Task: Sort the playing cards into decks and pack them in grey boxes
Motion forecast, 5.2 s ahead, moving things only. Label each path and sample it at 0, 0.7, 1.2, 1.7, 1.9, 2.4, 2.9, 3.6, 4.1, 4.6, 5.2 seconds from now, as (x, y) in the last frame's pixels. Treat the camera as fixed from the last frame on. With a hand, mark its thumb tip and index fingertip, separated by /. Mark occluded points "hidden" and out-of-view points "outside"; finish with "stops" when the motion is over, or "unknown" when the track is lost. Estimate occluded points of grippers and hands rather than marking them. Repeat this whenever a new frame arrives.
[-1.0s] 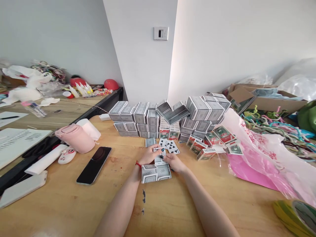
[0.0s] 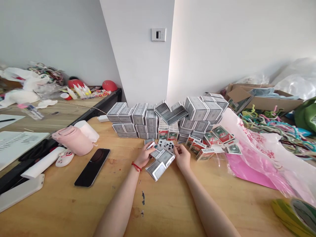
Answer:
grey folded-card box half: (160, 162) (167, 155) (162, 141) (155, 144) (153, 144) (153, 145) (155, 146) (159, 142) (160, 143) (162, 144) (158, 142)
black clubs playing card: (171, 146) (177, 148) (179, 143) (172, 147) (169, 148) (169, 149) (168, 156) (168, 151) (168, 152) (167, 153) (166, 151)
right hand: (173, 147)/(173, 148) (176, 150)/(175, 149) (175, 147)/(177, 146) (170, 151)/(169, 150) (166, 153)/(166, 152) (165, 152)/(164, 155) (164, 156)/(164, 161) (166, 155)/(166, 160) (167, 158)/(168, 161) (167, 159)/(168, 162) (168, 152)/(169, 156)

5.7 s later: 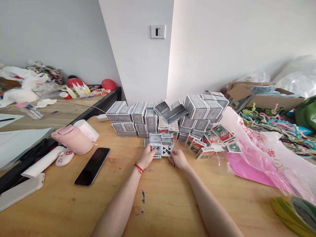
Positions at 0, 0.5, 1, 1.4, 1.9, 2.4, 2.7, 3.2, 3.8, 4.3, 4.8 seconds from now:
left hand: (159, 149)/(158, 144) (161, 150)/(161, 143) (163, 151)/(163, 144) (162, 150)/(161, 144) (167, 152)/(163, 144) (163, 149)/(166, 145) (164, 150)/(165, 147) (168, 152)/(165, 146) stops
right hand: (168, 152)/(170, 159) (168, 155)/(171, 161) (168, 155)/(169, 161) (168, 154)/(167, 160) (163, 160)/(165, 158) (165, 152)/(166, 159) (164, 153)/(162, 157) (162, 153)/(160, 160) (161, 155)/(161, 161) (160, 157)/(161, 161) (161, 156)/(162, 164)

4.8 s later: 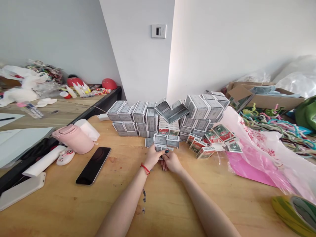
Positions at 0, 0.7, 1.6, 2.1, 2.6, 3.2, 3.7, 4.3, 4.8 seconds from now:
grey folded-card box half: (165, 143) (165, 142) (162, 143) (164, 146) (164, 145) (162, 146) (164, 148) (178, 149) (178, 151)
left hand: (168, 151)/(166, 145) (166, 148)/(165, 145) (158, 146)/(161, 143) (162, 149)/(164, 144) (156, 143)/(163, 144) (154, 140)/(165, 146) (157, 143)/(166, 148) (157, 143)/(155, 137) (170, 110)/(167, 89)
right hand: (161, 155)/(163, 164) (160, 155)/(163, 158) (168, 148)/(164, 154) (176, 143)/(172, 146) (174, 150)/(173, 144) (173, 151)/(173, 138) (172, 153)/(173, 138) (183, 140)/(175, 140) (181, 139)/(173, 141)

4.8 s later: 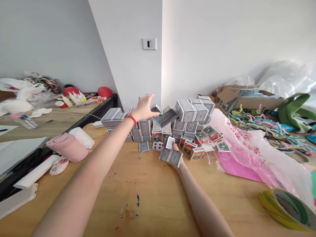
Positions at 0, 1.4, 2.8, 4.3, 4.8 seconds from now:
grey folded-card box half: (171, 153) hidden (168, 162) (158, 158) (158, 158)
open grey folded-card box half: (165, 117) (155, 162) (159, 163) (163, 169) (162, 169)
left hand: (160, 115)/(156, 96) (145, 158)/(145, 164) (162, 175)/(158, 155) (156, 171)/(151, 152) (156, 171)/(151, 152)

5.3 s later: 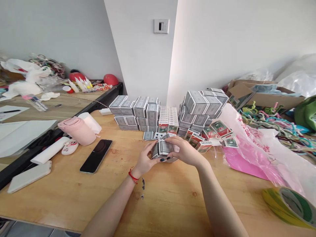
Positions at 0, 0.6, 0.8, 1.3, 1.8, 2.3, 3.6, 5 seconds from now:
right hand: (169, 155)/(164, 141) (170, 155)/(164, 141) (169, 156)/(164, 141) (167, 155)/(164, 141) (166, 154)/(163, 139) (176, 151)/(176, 151) (173, 148)/(177, 151) (175, 150)/(171, 142)

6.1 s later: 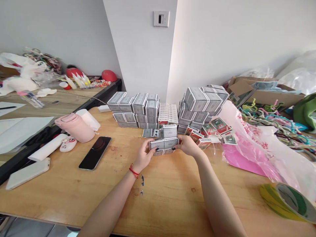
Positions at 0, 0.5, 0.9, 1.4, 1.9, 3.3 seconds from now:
grey folded-card box half: (165, 140) (165, 138) (162, 136) (162, 135) stops
open grey folded-card box half: (164, 151) (161, 149) (154, 142) (153, 140) stops
left hand: (155, 149)/(154, 141) (161, 154)/(155, 138) (159, 153)/(153, 140) stops
right hand: (175, 147)/(174, 144) (175, 144)/(175, 137) (162, 148)/(173, 124) (159, 147)/(169, 125) (159, 146)/(172, 125) (162, 138)/(169, 125)

